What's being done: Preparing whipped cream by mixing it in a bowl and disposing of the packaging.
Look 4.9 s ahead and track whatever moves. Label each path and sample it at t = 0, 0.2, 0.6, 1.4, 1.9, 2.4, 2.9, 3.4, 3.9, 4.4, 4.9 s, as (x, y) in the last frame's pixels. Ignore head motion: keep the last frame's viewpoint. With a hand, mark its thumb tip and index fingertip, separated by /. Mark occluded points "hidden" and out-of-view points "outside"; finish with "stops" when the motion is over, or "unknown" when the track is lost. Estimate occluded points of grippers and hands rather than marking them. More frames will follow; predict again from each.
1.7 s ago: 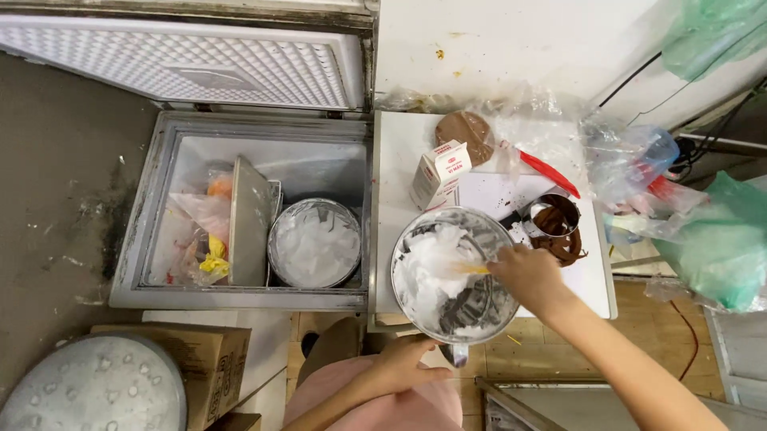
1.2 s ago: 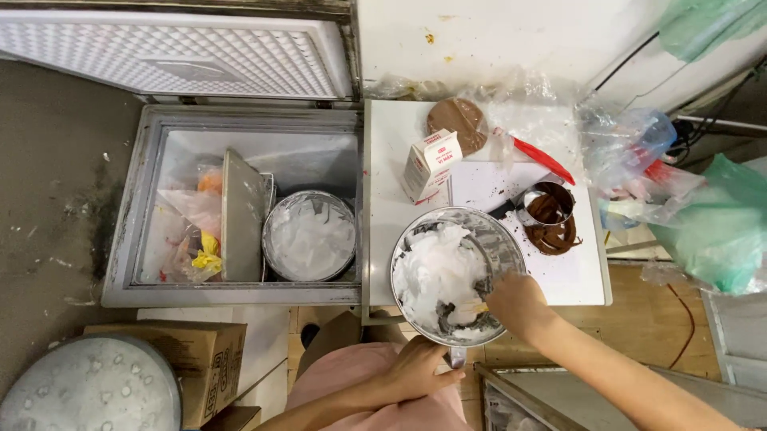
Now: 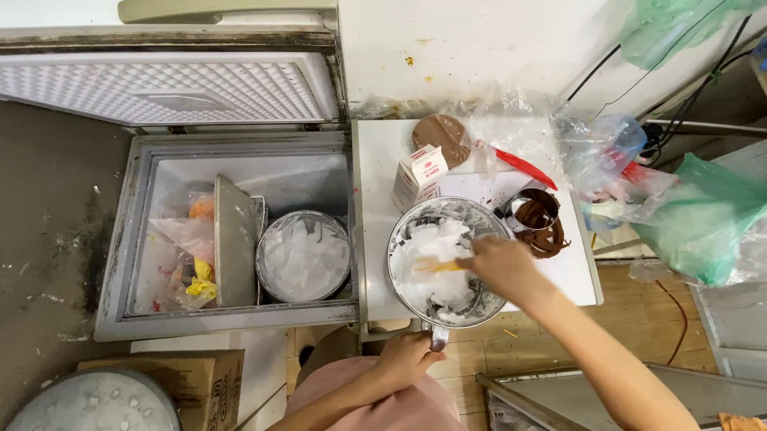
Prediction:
yellow spatula: (439, 266) (445, 281) (448, 248) (414, 235) (361, 237) (340, 238) (328, 238) (292, 256) (277, 190) (687, 351) (548, 267)
steel mixing bowl with handle: (451, 263) (452, 264) (449, 260) (466, 244) (466, 244) (466, 244) (466, 244) (466, 244) (466, 244) (466, 244) (463, 251)
left hand: (446, 359)/(435, 351) (446, 359)/(434, 351) (443, 355)/(434, 347) (357, 320)/(357, 311) (199, 240)/(200, 235) (202, 253)/(190, 246) (204, 252)/(193, 246) (201, 250)/(195, 246) (226, 248)/(211, 241) (312, 258)/(309, 249) (455, 348)/(447, 337)
right hand: (483, 269)/(465, 265) (484, 279)/(465, 273) (492, 260)/(472, 255) (491, 244)/(456, 225) (297, 231)/(299, 228) (316, 243)/(320, 242) (326, 247)/(331, 249) (299, 258)/(299, 263) (275, 218)/(278, 223) (576, 357)/(567, 354) (572, 316)/(575, 308)

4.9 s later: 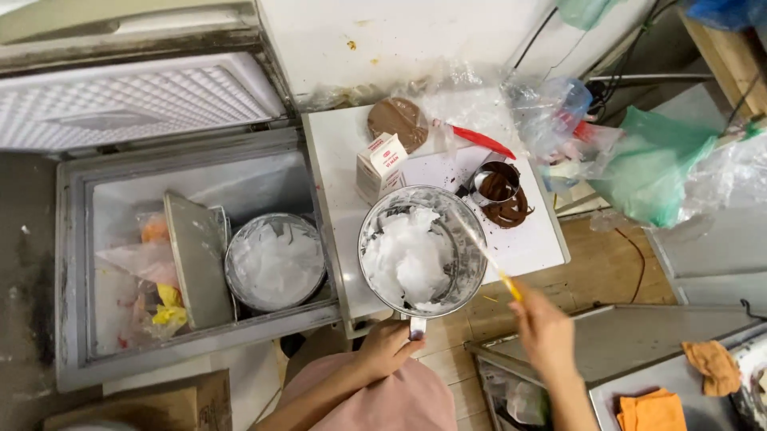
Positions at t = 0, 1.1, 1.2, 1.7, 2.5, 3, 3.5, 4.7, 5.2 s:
yellow spatula: (491, 261) (388, 271) (382, 266) (404, 271) (448, 292) (482, 286) (509, 295) (477, 291) (496, 270)
steel mixing bowl with handle: (422, 251) (407, 284) (401, 279) (407, 281) (410, 273) (412, 266) (413, 267) (429, 269) (431, 270)
left hand: (422, 345)/(415, 336) (328, 251)/(333, 237) (324, 247)/(329, 234) (329, 245)/(334, 234) (324, 280)/(324, 273) (340, 313)/(335, 307) (345, 317)/(341, 311) (373, 332)/(362, 325) (373, 332)/(363, 325)
right hand: (515, 302)/(517, 294) (441, 271)/(417, 261) (431, 266)/(407, 257) (451, 283)/(430, 271) (505, 308)/(477, 288) (551, 324)/(527, 303) (573, 330)/(559, 301) (541, 295)/(522, 275) (530, 329)/(527, 305)

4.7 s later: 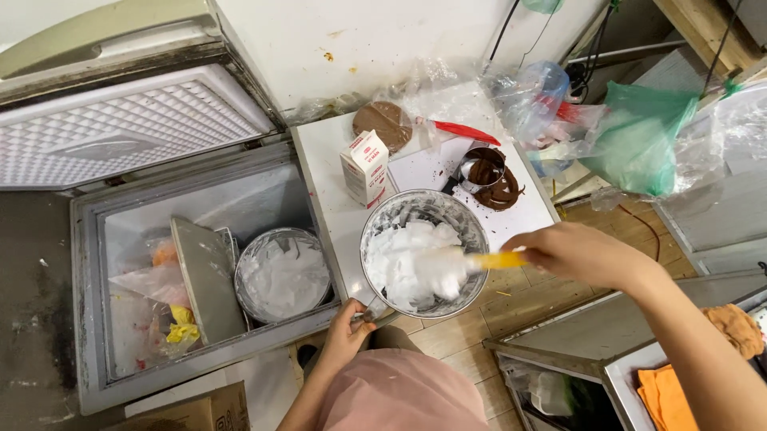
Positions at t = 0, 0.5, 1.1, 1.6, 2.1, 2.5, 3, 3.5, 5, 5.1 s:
yellow spatula: (467, 263) (489, 247) (501, 240) (503, 227) (513, 233) (530, 220) (500, 204) (255, 278) hidden hidden
steel mixing bowl with handle: (424, 253) (425, 254) (413, 260) (426, 282) (417, 272) (417, 250) (407, 246) stops
left hand: (377, 321)/(366, 316) (377, 322)/(367, 315) (346, 293)/(326, 258) (393, 334)/(338, 277) (349, 301)/(380, 309) (336, 288)/(368, 289) (356, 281)/(402, 292) (265, 325)/(279, 318) (161, 135)/(133, 100) (156, 81)/(88, 19)
right hand: (528, 259)/(509, 243) (529, 300)/(522, 276) (539, 289)/(537, 271) (516, 283)/(520, 264) (513, 298)/(530, 277) (529, 282)/(551, 265) (511, 279)/(531, 260) (291, 293)/(289, 279) (335, 339)/(339, 326) (340, 339)/(344, 327)

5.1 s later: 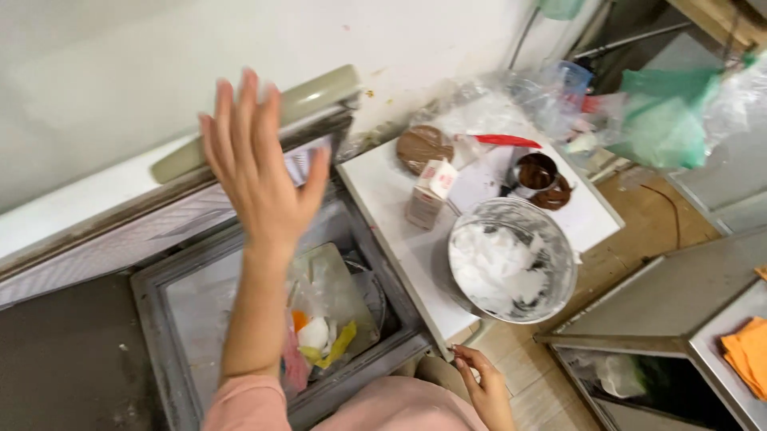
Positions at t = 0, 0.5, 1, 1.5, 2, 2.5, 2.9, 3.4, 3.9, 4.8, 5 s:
orange folded cloth: outside outside outside outside (753, 353) outside outside outside outside outside outside
left hand: (322, 150)/(273, 105) (379, 253)/(340, 233) (746, 417)/(762, 395) outside (758, 331)/outside outside outside outside (766, 312)/(766, 310) outside outside
right hand: (457, 362)/(455, 349) (590, 359)/(591, 341) (745, 361)/(747, 354) (716, 372)/(726, 351) outside outside outside outside outside outside outside

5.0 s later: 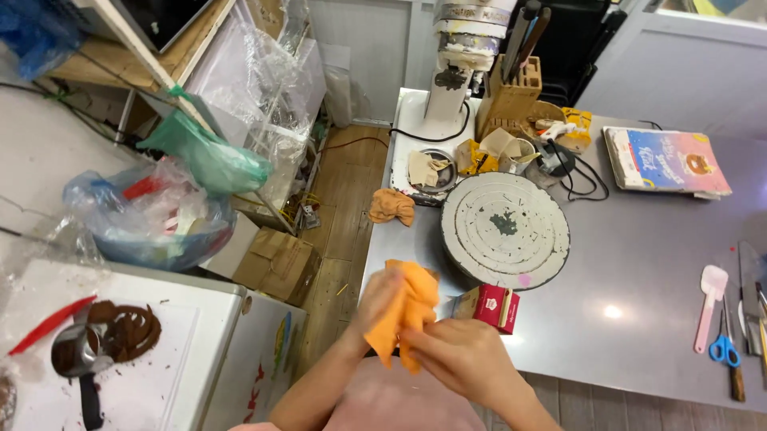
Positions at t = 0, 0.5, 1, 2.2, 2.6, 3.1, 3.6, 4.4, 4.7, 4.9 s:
orange folded cloth: (403, 311) (427, 317) (410, 311) (411, 335) (463, 317) (414, 305) (416, 296) stops
left hand: (407, 278)/(428, 287) (426, 319)/(430, 286) (398, 301)/(401, 285) (339, 315)/(397, 302) (376, 317)/(405, 304) (392, 285)/(397, 272) (494, 330)/(499, 289) (479, 334)/(493, 299) (476, 327)/(488, 298) (479, 318)/(482, 298)
right hand: (423, 351)/(421, 331) (470, 307)/(424, 290) (510, 358)/(482, 316) (469, 295)/(457, 300) (499, 283)/(503, 273) (509, 314)/(513, 286) (499, 333)/(513, 290) (500, 338)/(505, 300) (494, 329)/(499, 301) (496, 323)/(500, 305)

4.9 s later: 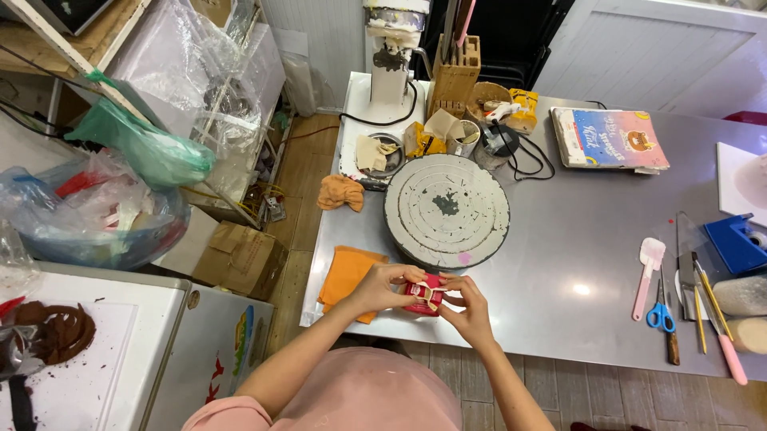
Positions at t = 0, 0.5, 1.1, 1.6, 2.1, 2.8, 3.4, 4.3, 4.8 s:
red and brown carton: (423, 295) (421, 294) (418, 300) (413, 310) (408, 305) (399, 306) (406, 305) (402, 301) (350, 343)
left hand: (416, 301)/(420, 281) (426, 283)/(428, 278) (414, 256)/(410, 261) (413, 298)/(408, 291) (378, 287)/(389, 289) (407, 323)/(396, 296) (405, 316)/(396, 273) (395, 325)/(397, 273) (371, 354)/(363, 306)
right hand: (435, 305)/(439, 287) (429, 300)/(437, 294) (443, 307)/(441, 309) (432, 296)/(434, 277) (439, 295)/(440, 292) (421, 306)/(423, 289) (431, 320)/(441, 279) (411, 325)/(416, 277) (391, 352)/(388, 308)

